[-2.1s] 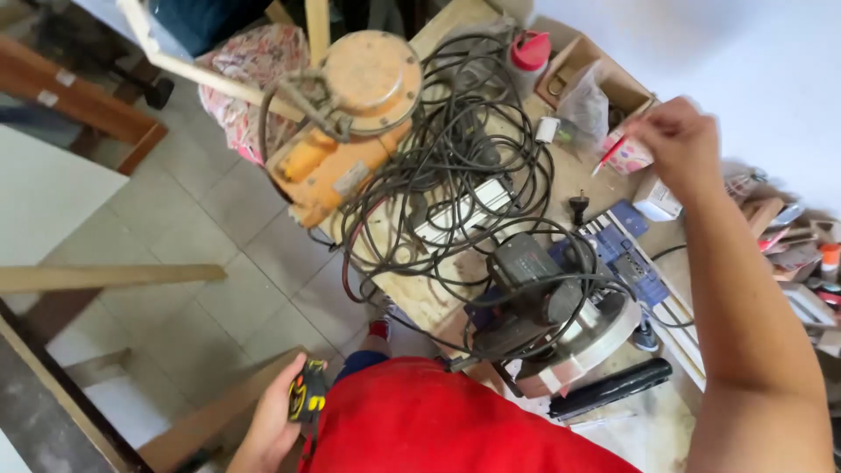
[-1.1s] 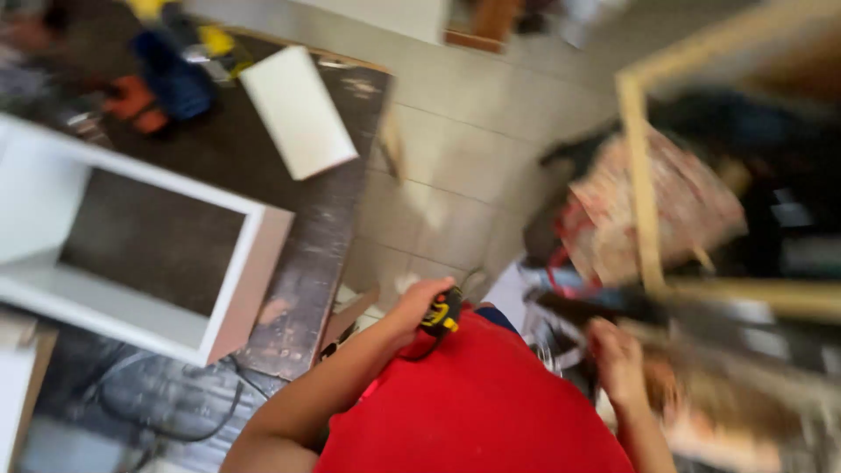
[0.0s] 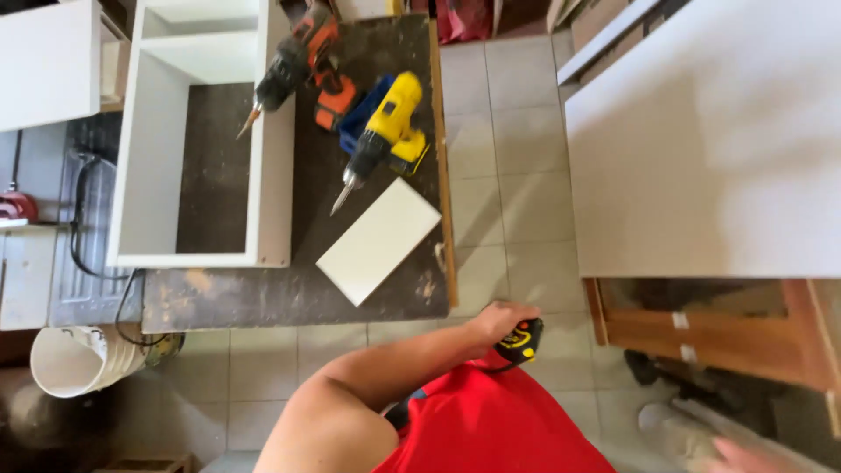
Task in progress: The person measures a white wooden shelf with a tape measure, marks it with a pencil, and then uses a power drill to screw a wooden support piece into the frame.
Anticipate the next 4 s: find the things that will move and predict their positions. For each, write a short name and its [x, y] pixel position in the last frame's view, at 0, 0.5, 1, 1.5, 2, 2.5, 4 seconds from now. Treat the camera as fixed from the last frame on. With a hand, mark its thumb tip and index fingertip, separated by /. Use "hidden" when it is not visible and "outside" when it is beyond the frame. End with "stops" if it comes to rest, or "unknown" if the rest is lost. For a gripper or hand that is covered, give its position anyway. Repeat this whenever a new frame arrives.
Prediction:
black and yellow tape measure: [519, 340] [551, 235] [563, 138] outside outside outside outside
left hand: [543, 312]/[535, 318] [562, 199]/[557, 210] [556, 100]/[557, 118] outside outside outside outside

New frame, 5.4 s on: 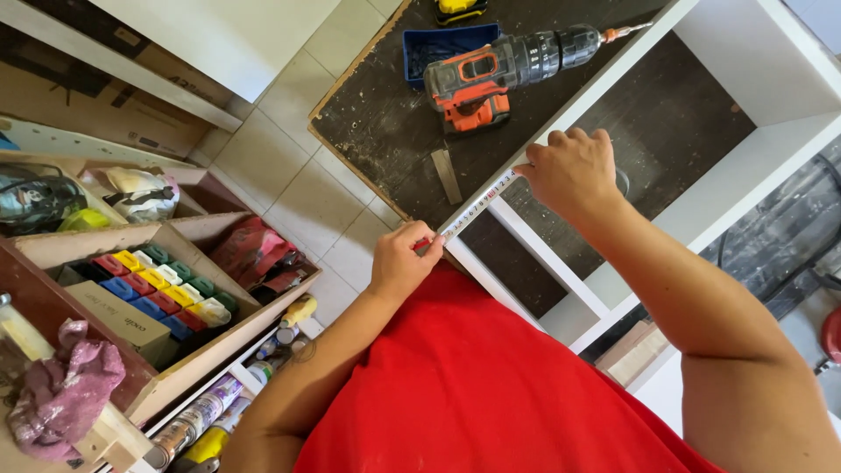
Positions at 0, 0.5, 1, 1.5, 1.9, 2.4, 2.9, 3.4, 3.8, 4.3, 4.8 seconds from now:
black and yellow tape measure: [502, 184] [500, 184] [502, 193] [500, 215] [498, 227] [506, 212] [507, 202] [501, 208] [498, 210] [495, 210] [509, 222]
red pencil: [422, 244] [423, 242] [419, 244] [422, 259] [424, 271] [408, 280] [429, 256] [424, 259] [431, 253] [427, 252] [422, 263]
left hand: [443, 239]/[432, 244] [447, 241]/[436, 237] [444, 242]/[434, 239] [379, 289]/[375, 284] [445, 278]/[443, 273] [425, 286]/[398, 303] [444, 258]/[435, 275] [429, 262]/[423, 281] [440, 257]/[426, 278] [437, 258]/[431, 277] [431, 274]/[433, 275]
right hand: [519, 166]/[536, 161] [524, 169]/[538, 167] [525, 176]/[541, 174] [538, 191]/[558, 195] [516, 207]/[536, 212] [540, 181]/[562, 190] [537, 174]/[561, 178] [532, 186]/[550, 191] [525, 187]/[544, 193] [522, 188]/[543, 196] [533, 205]/[558, 212]

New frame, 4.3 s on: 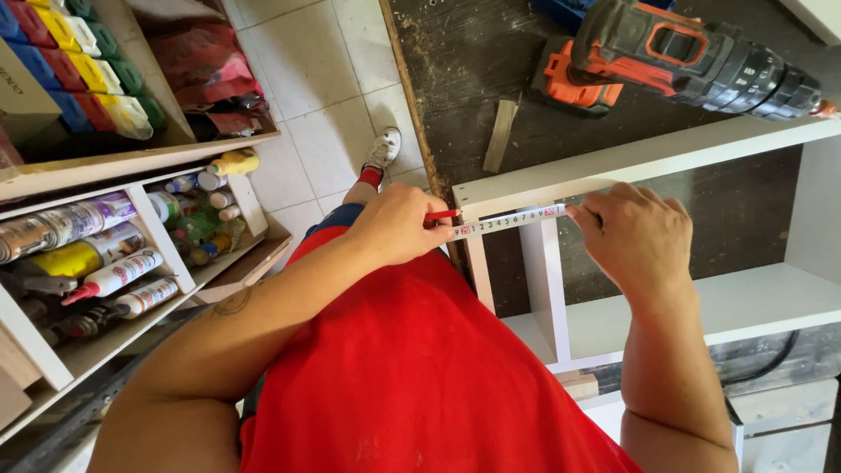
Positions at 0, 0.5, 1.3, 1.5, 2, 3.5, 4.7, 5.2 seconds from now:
black and yellow tape measure: [541, 213] [551, 236] [450, 386] [438, 405] [485, 441] [577, 358] [569, 346] [560, 356]
red pencil: [442, 214] [431, 225] [462, 331] [473, 368] [501, 434] [608, 344] [592, 339] [587, 346]
left hand: [449, 226]/[431, 244] [437, 243]/[435, 244] [482, 377]/[515, 370] [460, 396]/[486, 385] outside/[502, 441] [610, 337]/[618, 326] [596, 330]/[610, 324] [599, 334]/[600, 325]
right hand: [580, 204]/[595, 225] [585, 233]/[602, 253] [478, 374]/[461, 359] [471, 405]/[457, 379] [491, 469]/[492, 436] [499, 383]/[509, 386] [497, 369]/[500, 370] [503, 372]/[506, 381]

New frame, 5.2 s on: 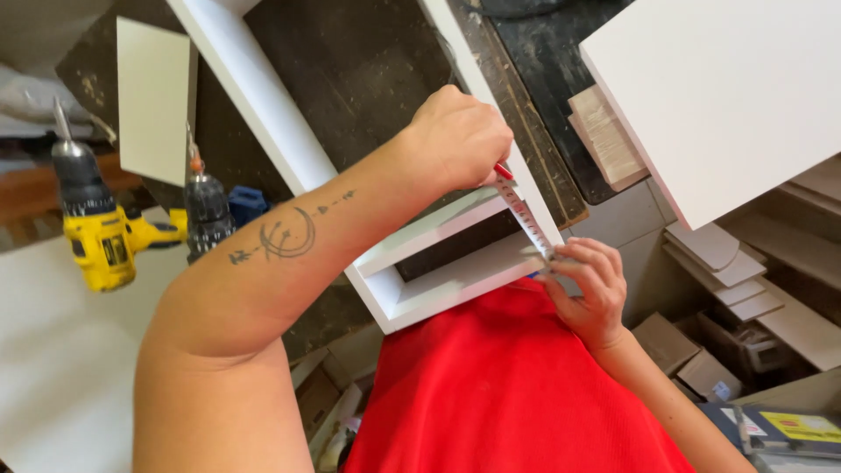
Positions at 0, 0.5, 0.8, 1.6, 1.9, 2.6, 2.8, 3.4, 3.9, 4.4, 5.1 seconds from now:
black and yellow tape measure: [516, 206] [390, 255] [358, 261] [353, 262] [357, 259] [297, 202] [299, 201] [296, 205] [304, 206] stops
red pencil: [503, 172] [384, 222] [366, 234] [362, 240] [367, 238] hidden hidden hidden hidden hidden hidden
left hand: [484, 164]/[473, 169] [368, 233]/[351, 217] [345, 243]/[349, 213] [338, 218]/[341, 224] [343, 230]/[346, 227] [345, 224]/[354, 232] [348, 223]/[352, 230] [350, 225]/[349, 235] stops
right hand: [540, 272]/[552, 266] [453, 333]/[446, 327] [385, 334]/[385, 333] [372, 333]/[367, 328] [379, 331]/[370, 327] [362, 333]/[368, 327] [366, 326]/[367, 326] [372, 290]/[364, 283] [381, 266]/[372, 261] [394, 259]/[379, 266] [395, 258]/[377, 264]

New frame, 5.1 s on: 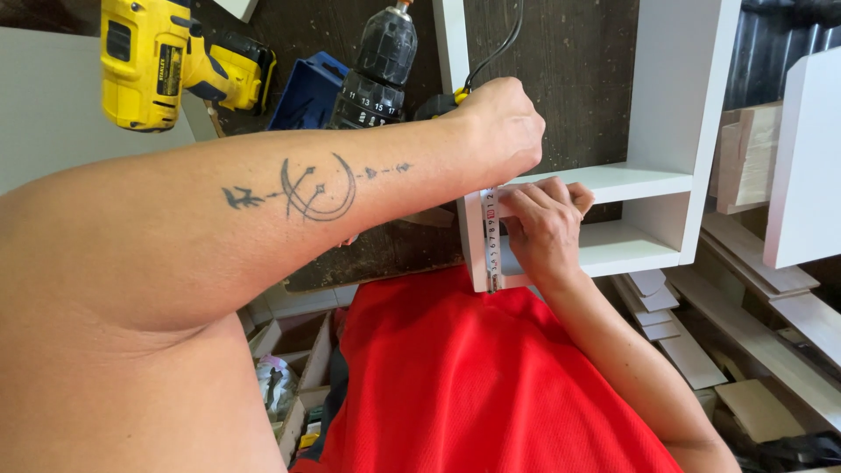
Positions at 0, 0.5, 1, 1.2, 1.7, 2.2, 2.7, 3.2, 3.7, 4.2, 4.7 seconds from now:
black and yellow tape measure: [443, 105] [442, 107] [440, 110] [433, 110] stops
left hand: [496, 150]/[483, 167] [493, 147]/[480, 169] [491, 152]/[477, 170] [499, 158]/[480, 170] [480, 151]/[465, 170] [487, 162]/[474, 174] [480, 159]/[471, 174] [482, 156]/[471, 174] [483, 153]/[469, 172] [494, 159]/[476, 172] [482, 151]/[466, 173]
right hand: [525, 207]/[505, 208] [531, 210]/[499, 205] [534, 217]/[503, 211] [524, 212]/[501, 206] [528, 212]/[504, 209] [514, 204]/[499, 193] [528, 205]/[499, 199] [531, 207]/[501, 201] [528, 204]/[504, 202] [482, 276]/[487, 247] [487, 294]/[484, 256]

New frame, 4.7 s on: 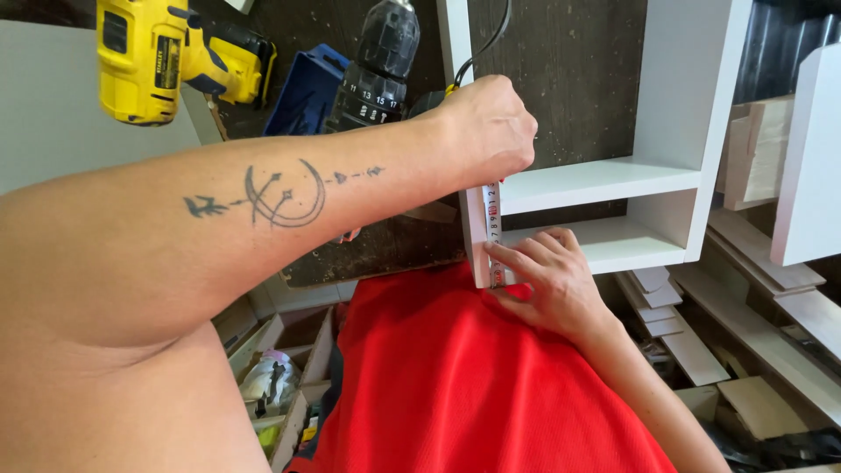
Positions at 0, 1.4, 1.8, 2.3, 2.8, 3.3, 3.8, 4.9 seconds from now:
black and yellow tape measure: [432, 101] [666, 172] [678, 168] [685, 169] stops
red pencil: [501, 180] [679, 141] [686, 137] stops
left hand: [486, 142]/[469, 164] [663, 114]/[653, 128] [694, 123]/[677, 116] [676, 103]/[656, 121] stops
right hand: [490, 287]/[487, 248] [653, 261]/[665, 257] [668, 260]/[678, 250] [704, 199]/[719, 179] [704, 175]/[703, 164] [705, 174]/[701, 171] stops

